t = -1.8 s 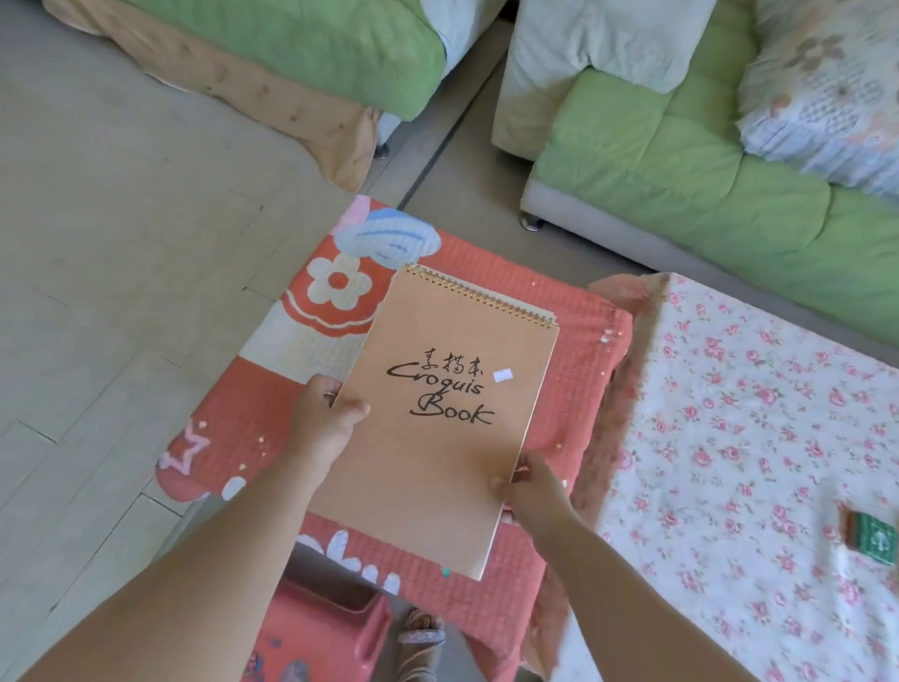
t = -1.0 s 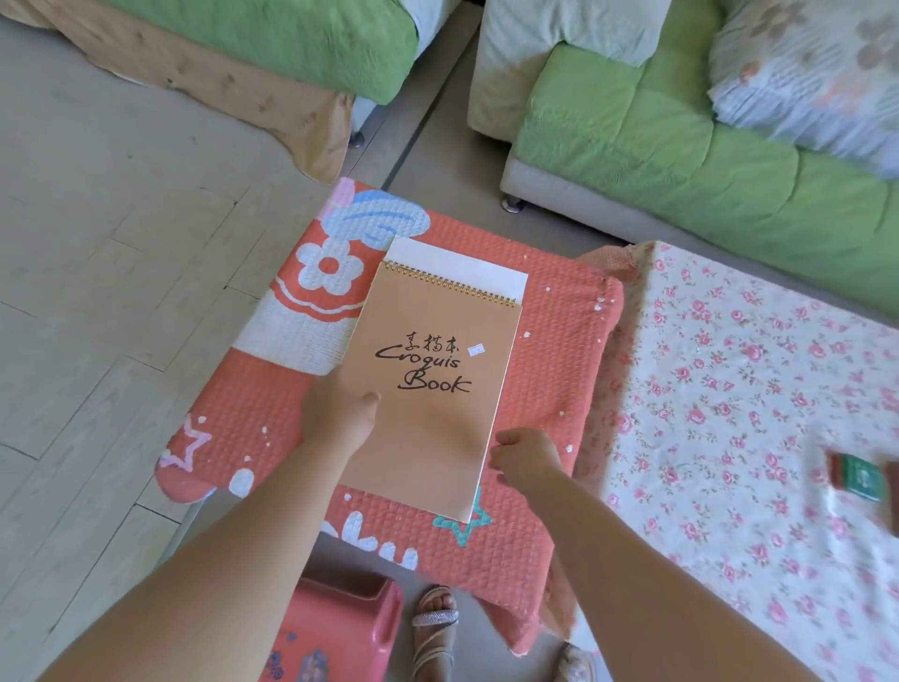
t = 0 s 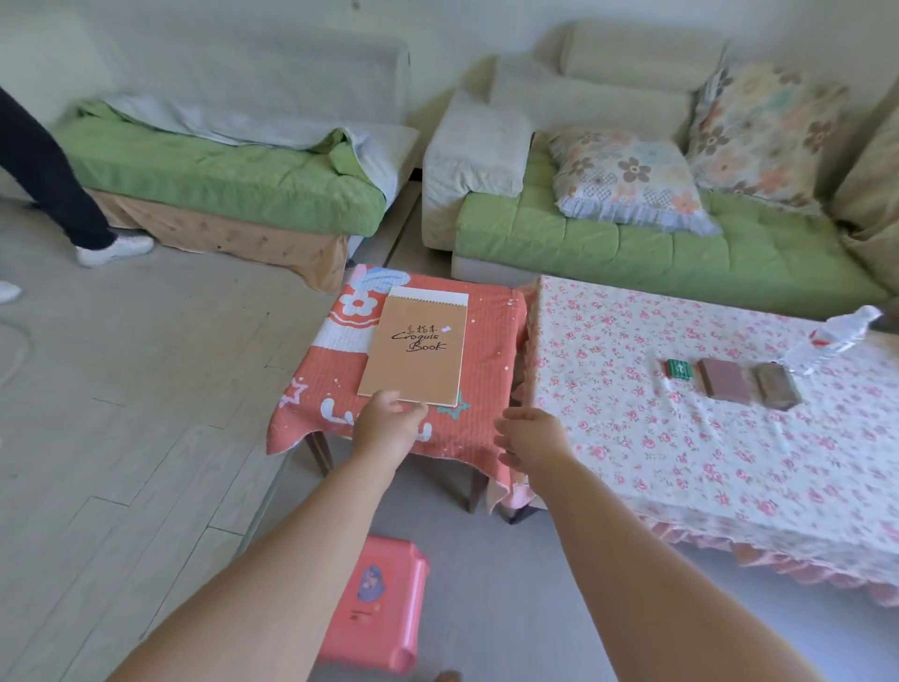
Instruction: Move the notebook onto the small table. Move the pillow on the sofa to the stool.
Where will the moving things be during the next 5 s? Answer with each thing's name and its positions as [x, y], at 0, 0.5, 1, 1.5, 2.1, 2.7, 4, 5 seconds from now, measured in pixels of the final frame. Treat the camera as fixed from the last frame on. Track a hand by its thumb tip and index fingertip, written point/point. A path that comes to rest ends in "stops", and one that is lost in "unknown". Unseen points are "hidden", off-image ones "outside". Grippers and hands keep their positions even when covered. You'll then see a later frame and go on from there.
left hand: [422, 402]/[398, 391] [271, 395]/[262, 377] [84, 336]/[100, 322] [186, 206]/[197, 204] [265, 126]/[276, 130] [353, 102]/[361, 107] [547, 77]/[547, 86] [625, 99]/[620, 105]
right hand: [498, 427]/[501, 417] [368, 432]/[383, 419] [205, 368]/[231, 361] [270, 245]/[294, 256] [307, 166]/[327, 174] [379, 142]/[397, 152] [554, 110]/[566, 120] [660, 114]/[666, 124]

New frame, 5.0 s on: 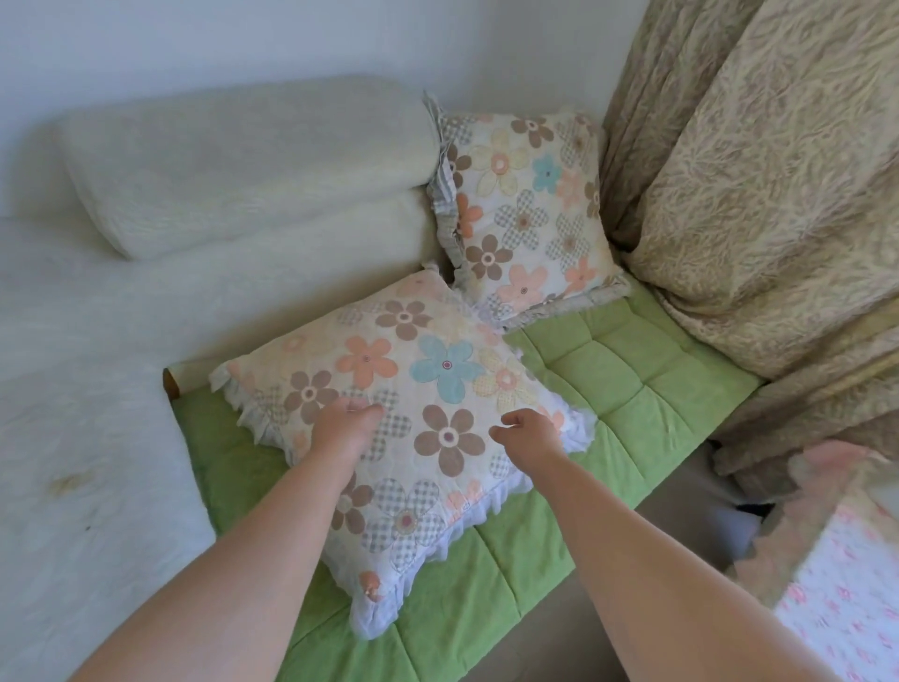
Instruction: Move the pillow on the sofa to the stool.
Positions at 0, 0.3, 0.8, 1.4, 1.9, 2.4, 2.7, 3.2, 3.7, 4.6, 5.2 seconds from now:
floral pillow with ruffled edge: [400, 415] [400, 415] [410, 410] [410, 425] [415, 421] [422, 385] [453, 372] [591, 433] outside hidden hidden
left hand: [380, 401]/[371, 404] [370, 384]/[358, 392] [342, 402]/[314, 417] [309, 405]/[311, 439] [318, 399]/[321, 414] [315, 339]/[322, 345] [342, 283]/[341, 291] [503, 295]/[493, 303] [824, 480]/[802, 482] unknown
right hand: [492, 428]/[502, 417] [482, 399]/[490, 390] [488, 351]/[499, 336] [478, 317]/[475, 346] [480, 318]/[471, 344] [534, 292]/[525, 322] [608, 314]/[590, 349] [848, 459]/[792, 470] outside unknown

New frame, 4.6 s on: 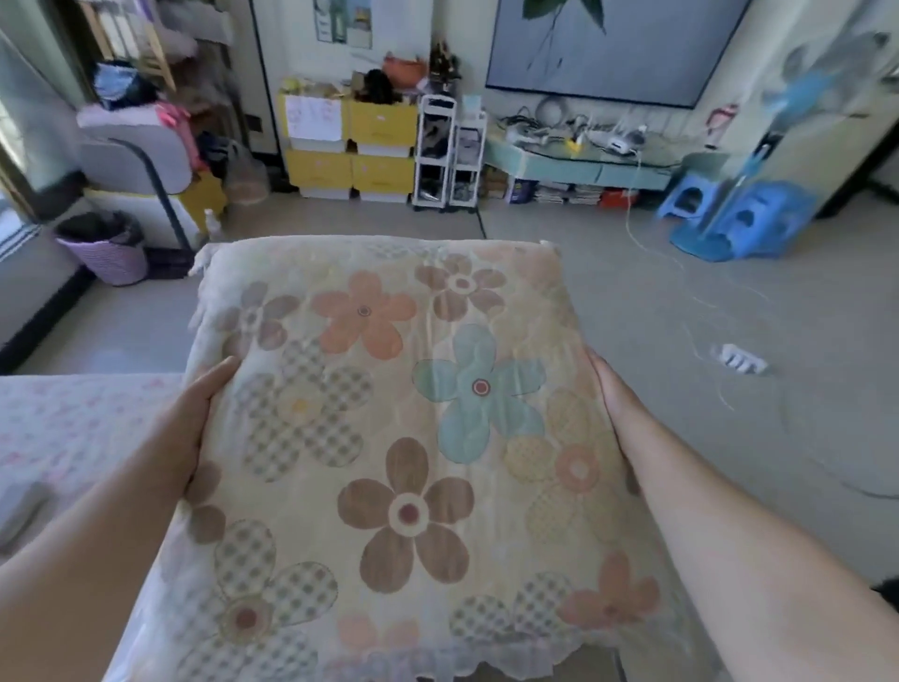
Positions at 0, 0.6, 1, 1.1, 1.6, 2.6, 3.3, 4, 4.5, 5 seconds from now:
floral pillow with ruffled edge: [400, 419] [609, 454] [755, 445] [785, 440] [805, 379] [747, 240] [614, 182] [522, 175] [491, 206] [491, 239]
left hand: [240, 361]/[264, 366] [505, 341]/[478, 363] [661, 339]/[620, 356] [693, 341]/[647, 356] [743, 300]/[698, 324] [702, 202]/[676, 226] [580, 156]/[566, 177] [517, 182]/[518, 190] [528, 221]/[528, 237] [549, 241]/[555, 268]
right hand: [601, 356]/[583, 371] [843, 474]/[809, 480] outside unknown

